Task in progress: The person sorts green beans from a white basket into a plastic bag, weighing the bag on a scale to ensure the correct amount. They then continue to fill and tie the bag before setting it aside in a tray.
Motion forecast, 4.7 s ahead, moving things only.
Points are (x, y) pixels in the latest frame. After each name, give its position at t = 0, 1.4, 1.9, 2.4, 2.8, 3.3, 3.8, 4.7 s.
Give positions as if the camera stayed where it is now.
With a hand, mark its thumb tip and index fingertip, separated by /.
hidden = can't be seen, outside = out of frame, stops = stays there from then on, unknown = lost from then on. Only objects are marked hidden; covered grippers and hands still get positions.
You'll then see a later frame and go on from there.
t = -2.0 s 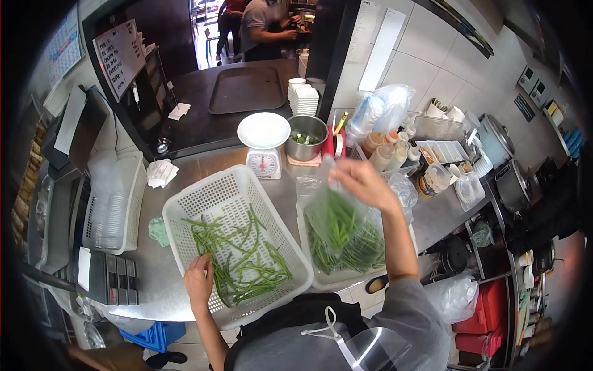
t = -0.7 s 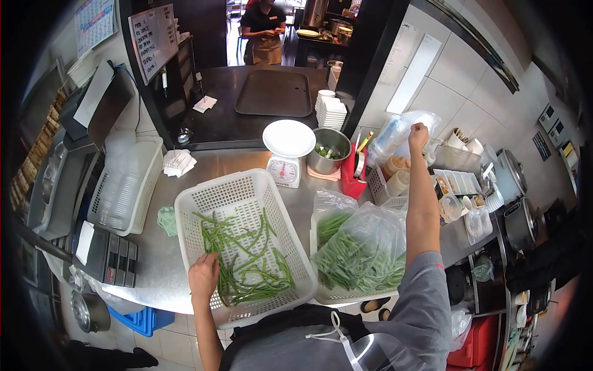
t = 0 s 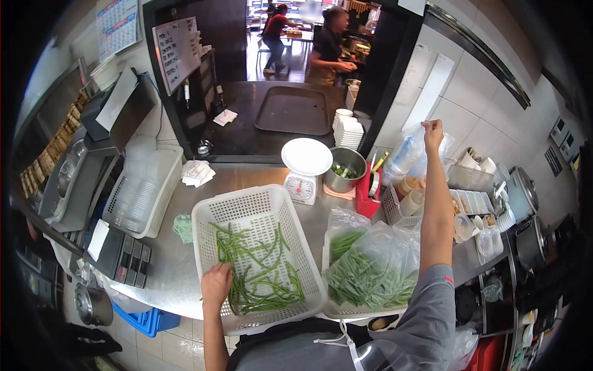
small clear plastic bag: hidden (203, 241) (219, 243) (225, 253) (235, 253) (233, 257) (240, 260) (238, 259)
left hand: (229, 272)/(229, 267) (231, 300)/(189, 266) (203, 288)/(198, 264) (203, 280)/(197, 258) (217, 280)/(209, 261) (205, 280)/(203, 262) (207, 279)/(210, 268) (207, 276)/(211, 266)
right hand: (430, 122)/(429, 124) (203, 178)/(198, 174) (221, 231)/(227, 222) (211, 262)/(211, 248) (216, 265)/(215, 252) (224, 269)/(223, 257) (235, 273)/(234, 262) (242, 279)/(240, 267)

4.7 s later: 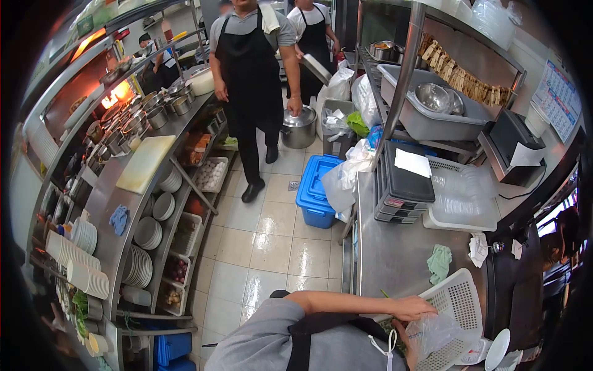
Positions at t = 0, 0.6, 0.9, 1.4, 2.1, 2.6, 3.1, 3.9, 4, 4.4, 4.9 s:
small clear plastic bag: (435, 332) (436, 333) (434, 333) (435, 329) (444, 314) (420, 343) (454, 283) (455, 297) (456, 300) (456, 301) (440, 271)
left hand: (431, 317)/(434, 314) (431, 316)/(433, 314) (432, 315)/(433, 315) (430, 314)/(434, 313) (439, 302)/(439, 304) (416, 332)/(427, 323) (443, 293)/(445, 282) (446, 306)/(447, 291) (447, 308)/(449, 293) (447, 307)/(448, 295) (432, 273)/(436, 268)
right hand: (409, 330)/(417, 324) (410, 331)/(417, 325) (409, 331)/(417, 325) (413, 331)/(421, 325) (414, 359)/(421, 350) (396, 354)/(412, 342) (409, 332)/(424, 317) (406, 347)/(408, 339) (388, 330)/(389, 320) (401, 344)/(401, 336) (399, 339)/(400, 328)

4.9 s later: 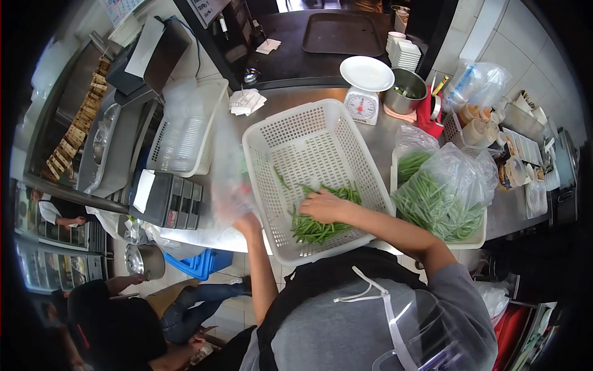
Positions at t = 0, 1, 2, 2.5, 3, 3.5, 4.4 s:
small clear plastic bag: (229, 181) (219, 211) (280, 206) (300, 206) (285, 206) (259, 192) (272, 185)
left hand: (226, 195)/(227, 183) (236, 203)/(245, 203) (254, 229)/(261, 216) (297, 219)/(294, 182) (271, 225)/(254, 191) (262, 214)/(230, 188) (278, 200)/(250, 182)
right hand: (314, 216)/(302, 213) (301, 184)/(293, 182) (326, 150)/(325, 149) (314, 210)/(306, 204) (468, 143)/(468, 142) (418, 141)/(417, 132) (334, 215)/(326, 204)

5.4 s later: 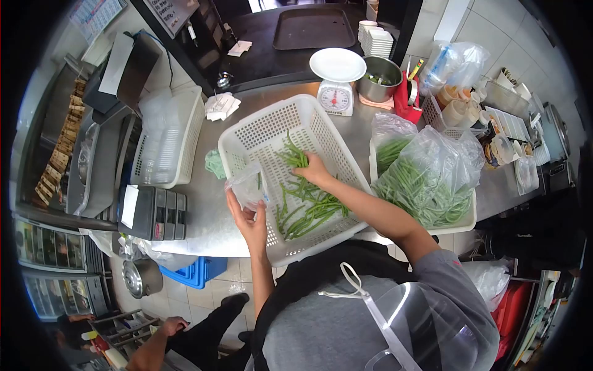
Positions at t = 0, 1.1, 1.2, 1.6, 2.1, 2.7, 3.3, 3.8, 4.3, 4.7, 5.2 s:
small clear plastic bag: (249, 187) (260, 165) (259, 164) (258, 141) (258, 134) (273, 142) (264, 150) (265, 157) (262, 144) (256, 151) (264, 170)
large bunch of green beans: (295, 158) (290, 166) (290, 164) (286, 174) (282, 180) (297, 191) (300, 156) (299, 159) (296, 159) (323, 137) (315, 147)
left hand: (259, 203)/(227, 186) (259, 184)/(272, 167) (258, 183)/(271, 166) (261, 164)/(263, 148) (256, 156)/(248, 138) (278, 167)/(272, 149) (243, 179)/(262, 159) (250, 189)/(270, 167) (247, 176)/(261, 154) (261, 174)/(258, 156) (258, 190)/(250, 161)
right hand: (295, 169)/(298, 157) (276, 167)/(275, 150) (276, 168)/(272, 154) (276, 189)/(274, 181) (281, 204)/(275, 190) (292, 178)/(280, 179) (306, 133)/(289, 133) (318, 134)/(295, 135) (292, 144)/(289, 136) (323, 119)/(320, 109) (307, 136)/(305, 125)

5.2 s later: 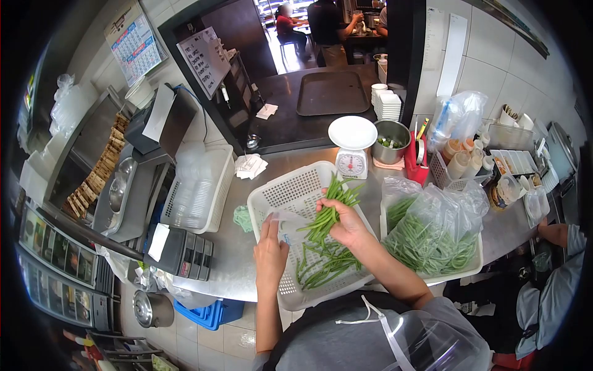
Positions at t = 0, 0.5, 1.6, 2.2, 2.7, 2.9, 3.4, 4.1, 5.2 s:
small clear plastic bag: (288, 227) (296, 228) (273, 202) (275, 210) (276, 209) (275, 210) (274, 211) (273, 212) (292, 221)
large bunch of green beans: (331, 210) (319, 213) (278, 211) (285, 211) (286, 210) (286, 210) (282, 212) (281, 213) hidden
handful of green beans: hidden hidden (336, 256) (336, 256) (336, 256) (336, 256) (336, 256) (333, 266) (303, 194)
left hand: (282, 243)/(277, 219) (293, 242)/(289, 213) (271, 210)/(256, 190) (267, 220)/(252, 201) (269, 220)/(253, 200) (269, 220)/(253, 200) (271, 221)/(255, 200) (270, 222)/(255, 201) (294, 232)/(283, 206)
right hand: (324, 201)/(322, 191) (307, 217)/(310, 209) (309, 241)/(309, 242) (322, 234)/(321, 234) (410, 178)/(407, 177) (404, 183)/(400, 182) (343, 221)/(340, 212) (343, 271)/(341, 265) (302, 189)/(299, 186)

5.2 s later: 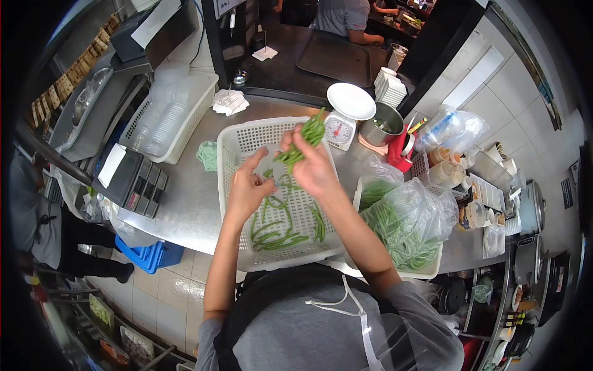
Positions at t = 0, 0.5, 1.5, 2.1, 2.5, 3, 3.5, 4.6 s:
small clear plastic bag: (270, 170) (274, 168) (253, 156) (258, 168) (237, 199) (243, 209) (244, 196) (267, 165)
large bunch of green beans: hidden hidden (259, 162) hidden hidden hidden hidden (271, 175)
handful of green beans: (304, 140) (270, 174) (257, 161) hidden hidden hidden hidden (271, 175)
a few green beans: hidden (278, 209) (273, 206) (288, 142) hidden hidden hidden hidden
left hand: (269, 183)/(264, 150) (271, 191)/(269, 150) (247, 168)/(236, 144) (262, 189)/(251, 148) (239, 213)/(214, 174) (241, 224)/(215, 192) (243, 219)/(222, 189) (266, 186)/(252, 142)
right hand: (298, 135)/(296, 131) (276, 182)/(275, 176) (286, 209)/(284, 204) (288, 142)/(285, 138) (266, 198)/(256, 190) (270, 252)/(257, 242) (289, 248)/(287, 242) (317, 191)/(316, 192)

